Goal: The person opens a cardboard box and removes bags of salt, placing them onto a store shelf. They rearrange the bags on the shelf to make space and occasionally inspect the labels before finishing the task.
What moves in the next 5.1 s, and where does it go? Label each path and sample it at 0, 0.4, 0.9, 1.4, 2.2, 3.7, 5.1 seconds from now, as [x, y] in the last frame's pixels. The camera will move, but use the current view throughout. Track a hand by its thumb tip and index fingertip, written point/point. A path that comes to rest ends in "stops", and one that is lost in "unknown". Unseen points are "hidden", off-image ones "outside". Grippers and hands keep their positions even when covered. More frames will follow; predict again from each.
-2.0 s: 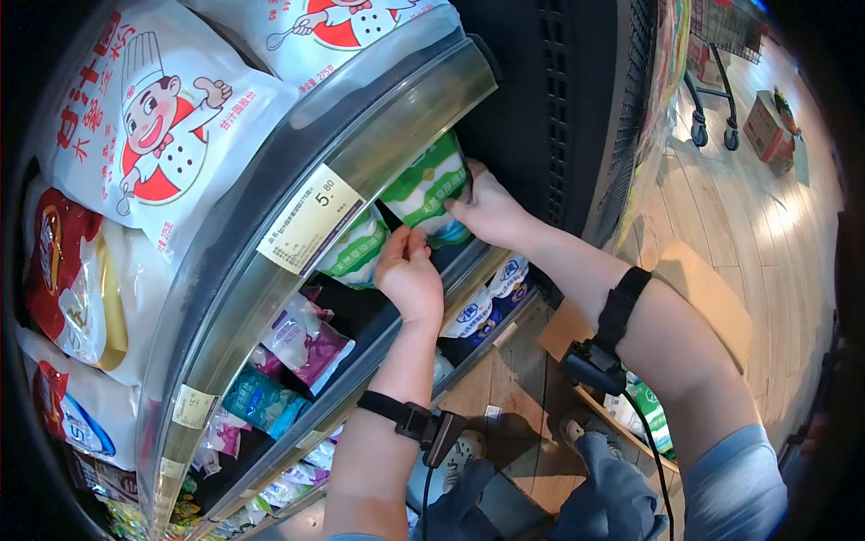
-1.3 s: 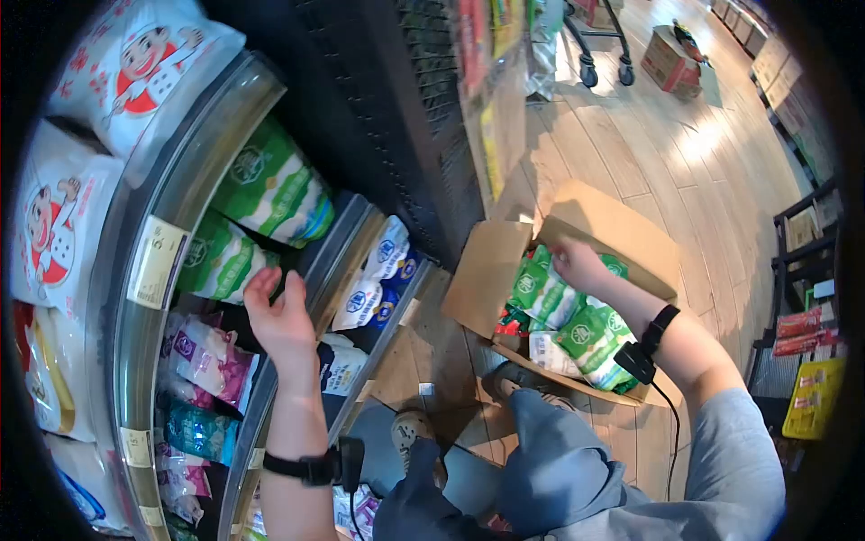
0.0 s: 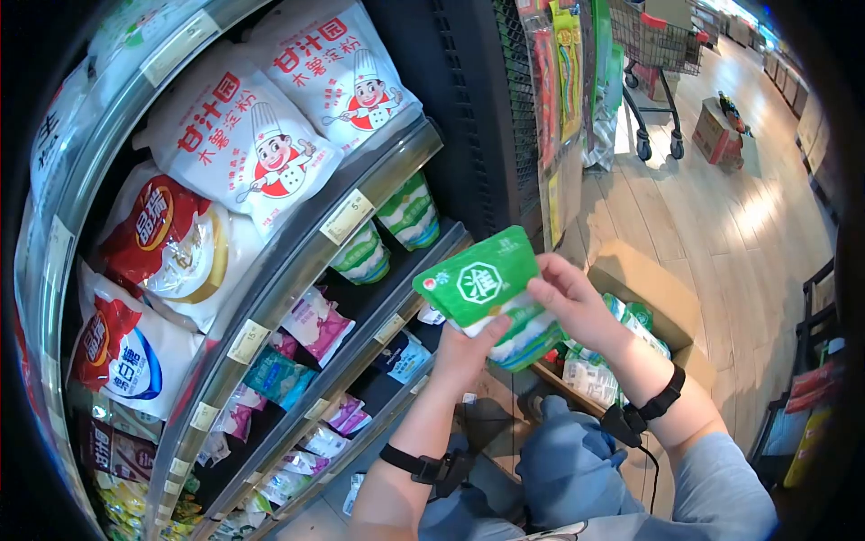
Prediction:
green and white salt bag: [492, 298] [457, 285] [479, 283] [419, 311] [359, 267] [366, 254] [365, 249]
left hand: [509, 320]/[502, 302] [462, 308]/[461, 290] [473, 294]/[469, 277] [382, 310]/[406, 300] [365, 286]/[354, 275] [376, 278]/[338, 262] [476, 322]/[476, 309]
right hand: [532, 289]/[523, 273] [523, 293]/[490, 320] [514, 317]/[492, 327] [450, 306]/[446, 312] [373, 244]/[375, 250] [401, 220]/[407, 213] [637, 369]/[662, 352]

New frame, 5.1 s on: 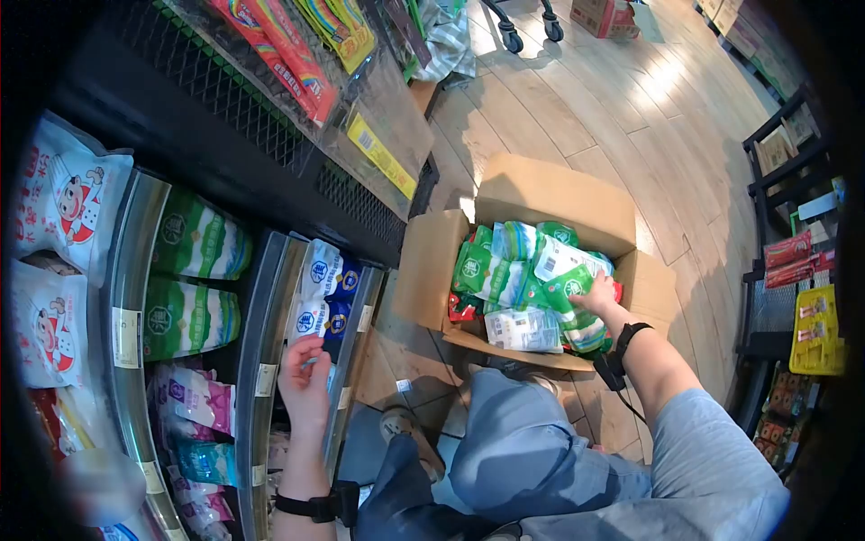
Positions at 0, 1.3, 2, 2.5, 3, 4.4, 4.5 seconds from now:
green and white salt bag: [574, 306] [229, 351] [266, 356] [191, 331] [200, 324] [194, 316] [194, 316]
green and white salt bag: hidden hidden hidden hidden hidden [548, 279] [524, 297]
left hand: [326, 357]/[318, 342] [270, 391]/[254, 366] [294, 393]/[280, 370] [215, 350]/[202, 341] [228, 342]/[184, 337] [420, 370]/[411, 332] [430, 374]/[418, 329]
right hand: [575, 301]/[600, 270] [298, 325]/[291, 363] [311, 365]/[302, 335] [208, 330]/[203, 311] [222, 327]/[207, 292] [558, 301]/[548, 282] [545, 312]/[533, 296]

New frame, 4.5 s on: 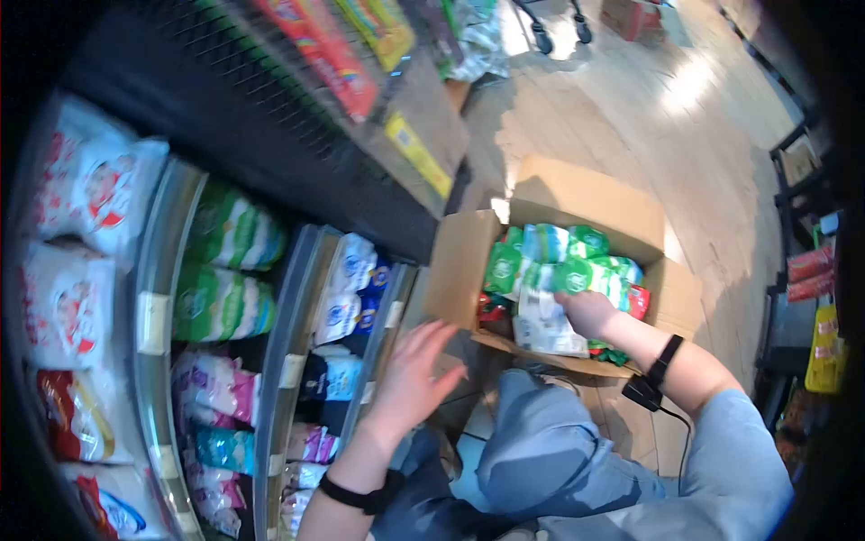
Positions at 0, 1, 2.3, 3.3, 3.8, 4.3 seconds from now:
green and white salt bag: [554, 300] [269, 328] [280, 311] [241, 231] [234, 233] [243, 237]
left hand: [461, 372]/[452, 326] [290, 366]/[290, 324] [296, 360]/[268, 338] [258, 282]/[250, 275] [306, 274]/[275, 260] [312, 276]/[276, 264]
right hand: [574, 316]/[563, 300] [366, 306]/[341, 325] [368, 300]/[356, 306] [269, 229]/[274, 207] [261, 236]/[273, 211] [310, 249]/[304, 231]

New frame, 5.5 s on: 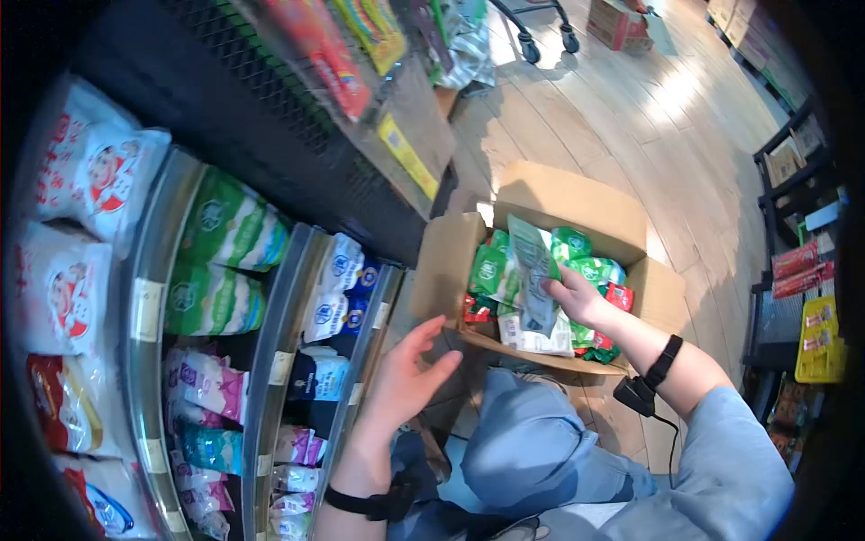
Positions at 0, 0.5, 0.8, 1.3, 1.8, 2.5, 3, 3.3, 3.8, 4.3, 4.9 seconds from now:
green and white salt bag: [534, 275] [317, 342] [304, 341] [292, 354] [270, 367] [246, 355] [200, 325] [209, 316] [218, 297] [214, 309] [213, 316]
left hand: [456, 358]/[442, 321] [351, 360]/[352, 337] [329, 373]/[325, 346] [294, 384]/[299, 354] [235, 386]/[260, 345] [251, 379]/[243, 354] [243, 337]/[217, 330] [246, 328]/[223, 324] [251, 323]/[228, 316] [247, 327]/[222, 325] [245, 332]/[216, 326]
right hand: [541, 286]/[535, 266] [405, 297]/[405, 288] [372, 322]/[355, 337] [370, 340]/[358, 344] [364, 354]/[355, 357] [278, 348]/[278, 328] [237, 328]/[220, 289] [240, 306]/[227, 282] [260, 295]/[251, 272] [246, 304]/[247, 273] [246, 318]/[239, 278]

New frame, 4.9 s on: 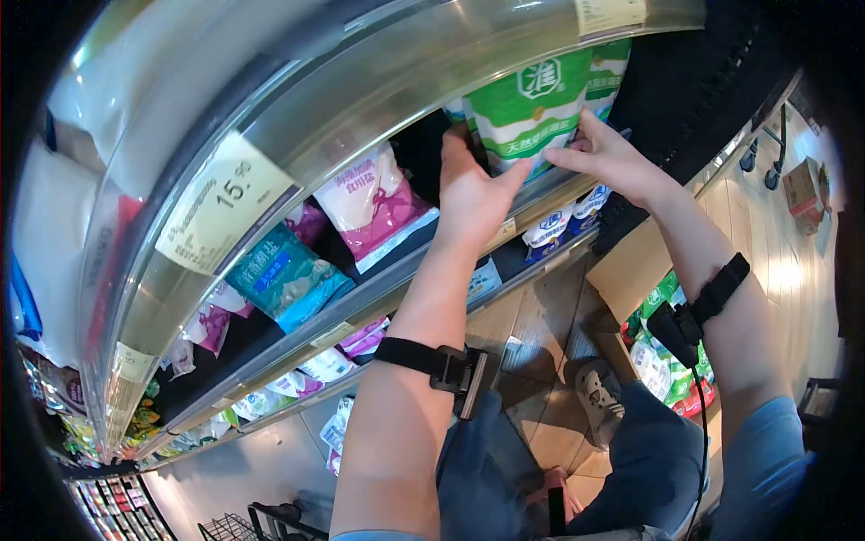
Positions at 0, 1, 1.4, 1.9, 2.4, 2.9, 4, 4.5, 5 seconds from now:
green and white salt bag: [520, 96] [520, 96] [520, 96] [520, 96] [497, 82] [480, 95] [704, 363] [706, 355] hidden
green and white salt bag: [607, 78] [607, 78] [607, 78] [607, 78] [607, 78] [607, 78] [607, 78] [609, 62] [724, 253]
green and white salt bag: [530, 111] [528, 104] [575, 139] [685, 295] [670, 362] [684, 343] [684, 343] [684, 343] hidden
left hand: [527, 167]/[469, 125] [538, 164]/[484, 119] [537, 177]/[509, 125] [661, 317]/[645, 271] [457, 50]/[398, 49] [443, 91]/[418, 79] [629, 150]/[589, 103] [607, 71]/[581, 45] [707, 263]/[708, 239]
right hand: [550, 155]/[551, 110] [547, 157]/[538, 110] [577, 164]/[573, 108] [698, 307]/[690, 300] [679, 361]/[681, 339] [686, 315]/[684, 299] [711, 350]/[710, 335] [712, 379]/[721, 328] [721, 266]/[741, 190]

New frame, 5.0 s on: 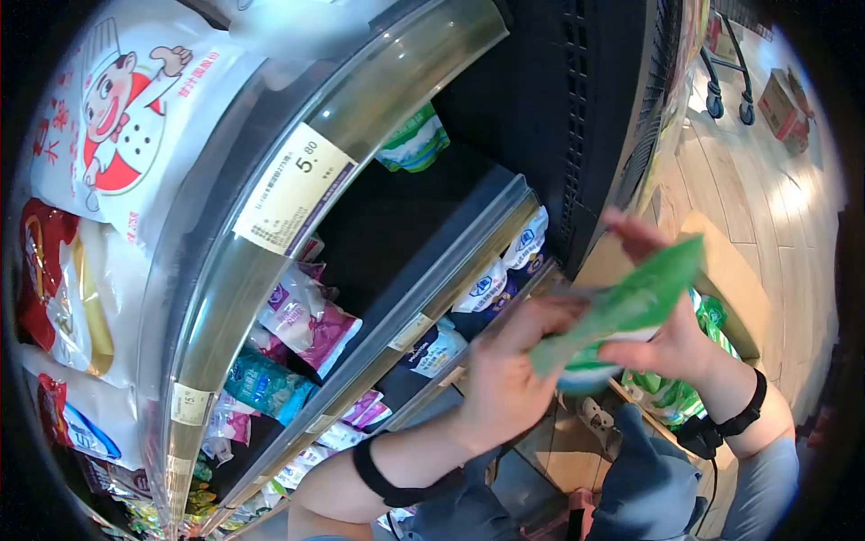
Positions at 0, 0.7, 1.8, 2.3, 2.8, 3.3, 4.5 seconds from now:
green and white salt bag: [412, 139] [407, 135] outside outside [473, 525] [380, 253] [401, 211]
green and white salt bag: [619, 314] [691, 357] hidden hidden hidden hidden hidden
left hand: [577, 343]/[570, 319] [410, 136]/[378, 130] outside/[509, 510] [502, 507]/[521, 479] [433, 455]/[474, 435] [344, 233]/[337, 220] [422, 240]/[389, 199]
right hand: [605, 338]/[633, 224] [699, 355]/[709, 323] outside/[535, 520] [555, 494]/[535, 475] [513, 425]/[498, 415] [425, 208]/[411, 206] [444, 242]/[440, 215]

